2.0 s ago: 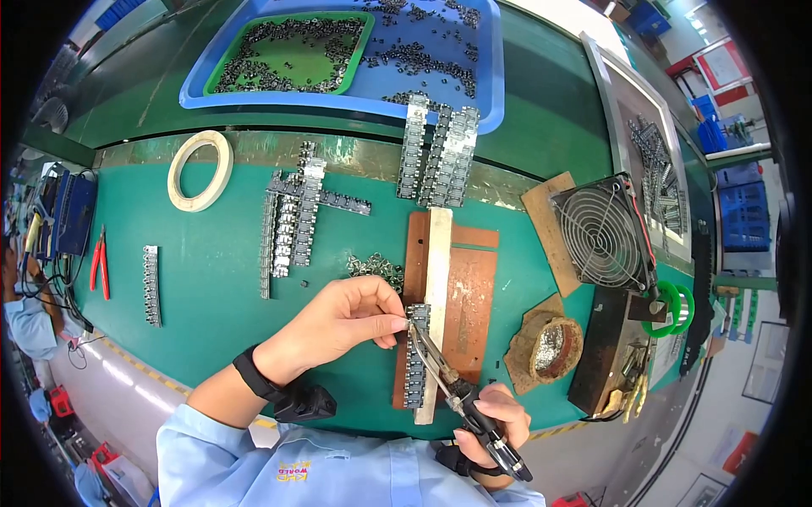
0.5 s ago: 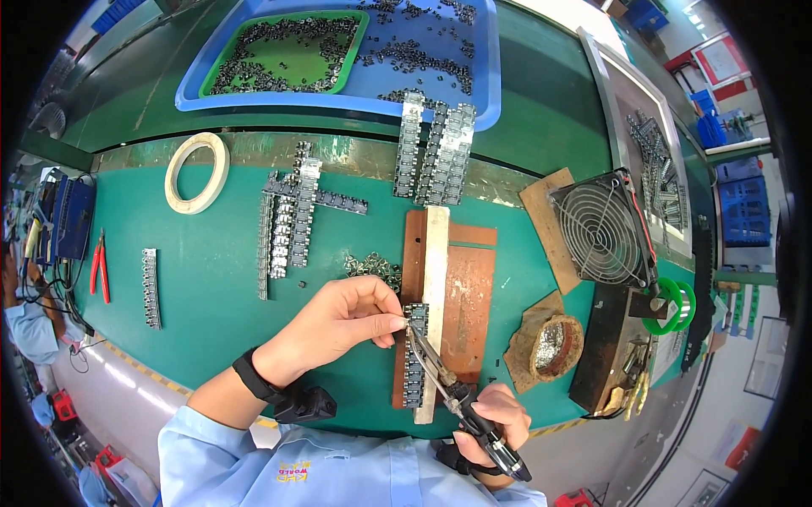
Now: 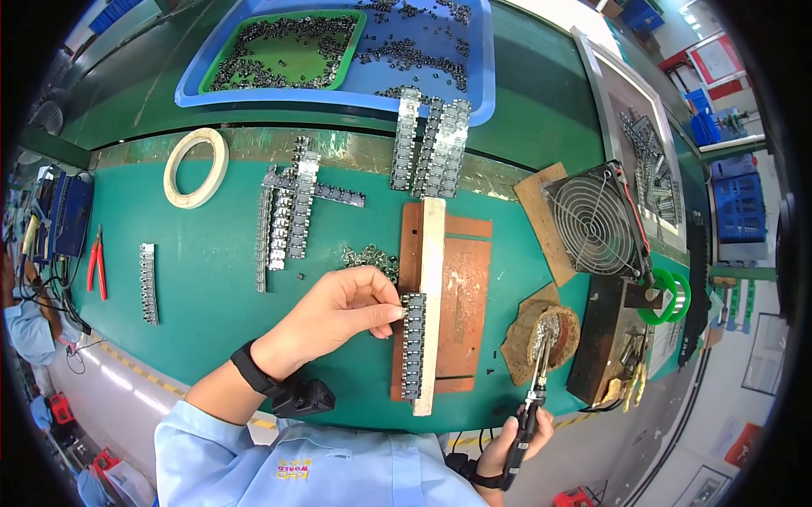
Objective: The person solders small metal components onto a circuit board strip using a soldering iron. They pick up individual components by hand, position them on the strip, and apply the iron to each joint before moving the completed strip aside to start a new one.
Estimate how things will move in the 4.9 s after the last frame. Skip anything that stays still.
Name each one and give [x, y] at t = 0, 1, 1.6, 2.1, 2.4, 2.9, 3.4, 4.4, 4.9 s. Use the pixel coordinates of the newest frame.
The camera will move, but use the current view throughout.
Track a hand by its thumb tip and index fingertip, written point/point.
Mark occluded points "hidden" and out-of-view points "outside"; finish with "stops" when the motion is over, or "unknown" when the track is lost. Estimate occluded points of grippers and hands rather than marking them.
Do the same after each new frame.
black-handled soldering iron: [532, 406] hidden [464, 383] [463, 384] [463, 386] [531, 401] [497, 393] [488, 394] [489, 392]
left hand: [400, 311]/[397, 309] [400, 300]/[398, 314] [402, 300]/[397, 312] [401, 301]/[399, 313] [401, 300]/[398, 312] [401, 299]/[398, 311] [345, 312]/[339, 306] [384, 329]/[390, 325] [374, 325]/[380, 318]

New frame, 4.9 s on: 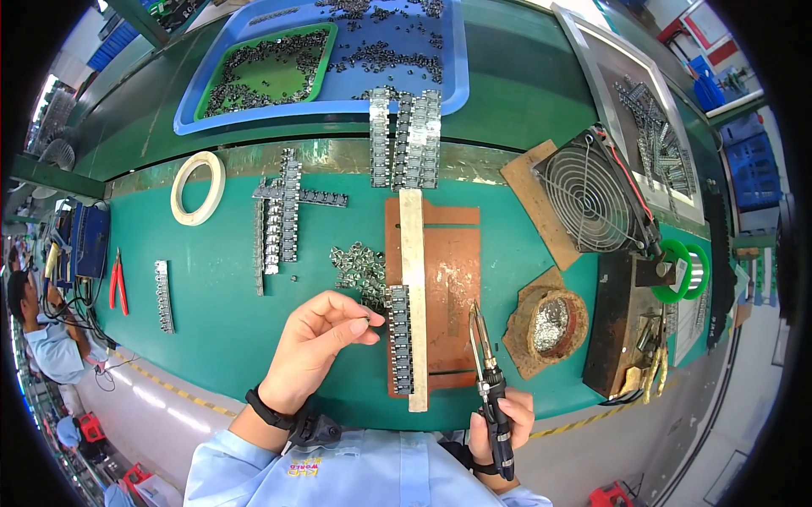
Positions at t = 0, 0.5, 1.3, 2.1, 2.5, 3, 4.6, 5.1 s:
black-handled soldering iron: [492, 387] [492, 386] [488, 389] [489, 389] [490, 387] [483, 395] hidden [461, 399]
small metal component: [368, 321] [375, 329] [388, 316] [388, 319] [390, 318] [392, 318] hidden [395, 319]
left hand: [361, 321]/[368, 313] [361, 327]/[368, 323] [379, 316]/[374, 314] [381, 320]/[378, 315] unknown
right hand: [467, 413]/[502, 400] [468, 413]/[502, 399] [464, 416]/[500, 403] [466, 415]/[499, 401] [467, 417]/[499, 399] [468, 430]/[511, 405] unknown

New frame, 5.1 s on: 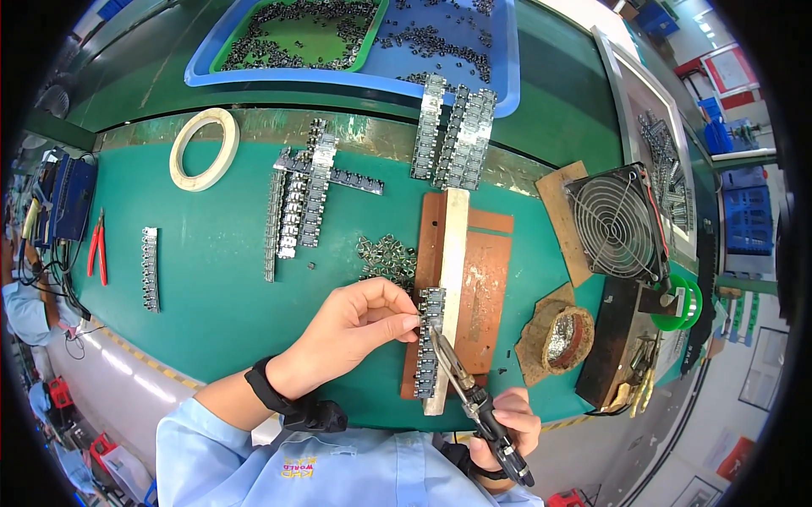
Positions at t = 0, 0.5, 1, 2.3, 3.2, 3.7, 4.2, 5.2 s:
black-handled soldering iron: [476, 403] [470, 402] [473, 406] [503, 395] [500, 393] [500, 392] [500, 393] [473, 409]
small metal component: hidden hidden hidden [380, 305] [403, 315] [415, 327] stops
right hand: [463, 435]/[501, 410] [456, 434]/[492, 411] [461, 437]/[497, 412] [473, 415]/[511, 405] [472, 414]/[508, 403] [473, 416]/[509, 402] [471, 414]/[508, 403] [452, 439]/[486, 420]

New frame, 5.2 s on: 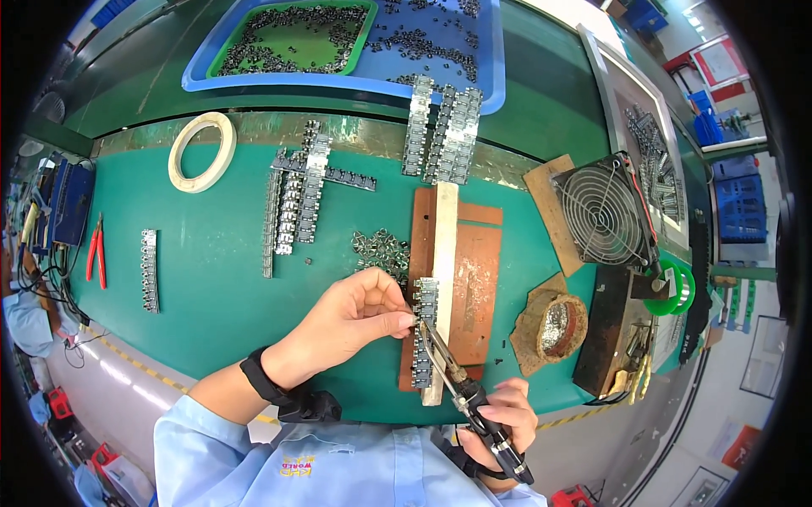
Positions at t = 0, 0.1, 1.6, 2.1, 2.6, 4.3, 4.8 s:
black-handled soldering iron: [471, 398] [470, 398] [467, 395] [490, 397] [481, 400] [469, 402] [467, 401]
right hand: [451, 430]/[483, 408] [451, 429]/[483, 408] [451, 427]/[481, 405] [466, 431]/[502, 407] [460, 431]/[495, 410] [453, 430]/[484, 410] [452, 431]/[479, 410]

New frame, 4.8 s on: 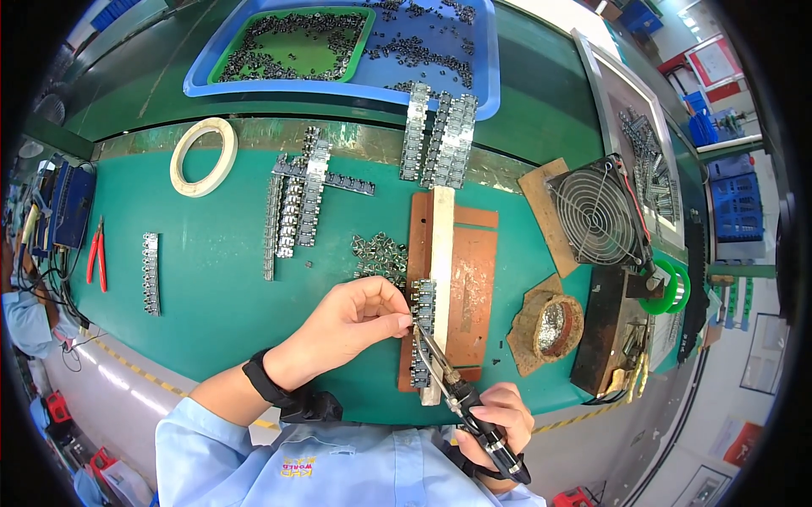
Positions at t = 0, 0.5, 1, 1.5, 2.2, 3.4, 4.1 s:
black-handled soldering iron: [466, 401] [538, 410] [503, 388] [479, 371] [479, 381] [479, 378] [492, 390]
small metal component: hidden hidden hidden hidden hidden [389, 310] [411, 307]
left hand: [408, 321]/[406, 314] [408, 319]/[406, 315] [393, 310]/[398, 312] [398, 324]/[409, 318] [366, 294]/[366, 288] [380, 317]/[381, 312] [405, 307]/[404, 314]
right hand: [451, 430]/[478, 409] [505, 428]/[536, 421] [472, 412]/[505, 400] [439, 385]/[455, 382] [447, 381]/[465, 384] [443, 397]/[467, 392] [478, 430]/[512, 390]

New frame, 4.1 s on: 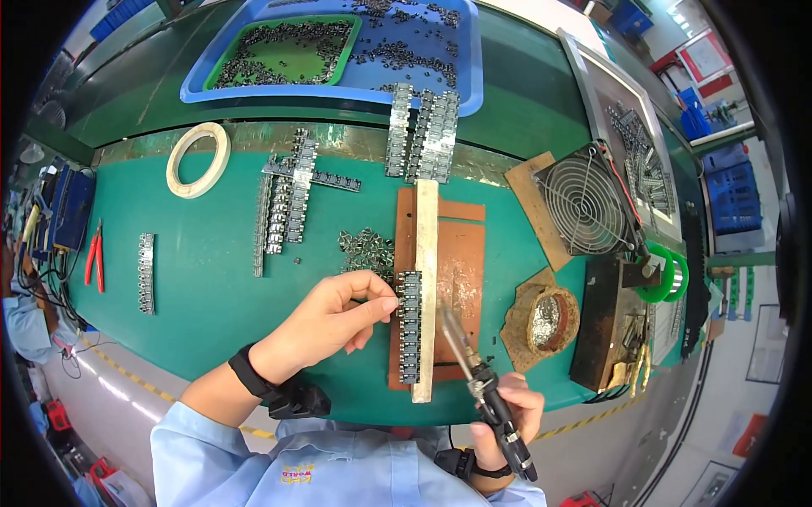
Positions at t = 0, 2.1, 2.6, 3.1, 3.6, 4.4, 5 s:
black-handled soldering iron: [486, 387] [527, 393] [525, 390] [499, 376] [489, 376] [481, 379] [479, 380]
small metal component: hidden hidden hidden hidden [375, 306] [389, 322] [396, 324]
left hand: [394, 301]/[393, 309] [399, 303]/[401, 313] [399, 302]/[401, 311] [357, 308]/[356, 297] [360, 319]/[359, 309] [379, 324]/[383, 320] [388, 324]/[383, 318]
right hand: [472, 428]/[508, 386] [497, 430]/[532, 402] [503, 408]/[536, 396] [477, 403]/[513, 391] [464, 406]/[504, 393] [455, 411]/[497, 395] [455, 412]/[496, 396]

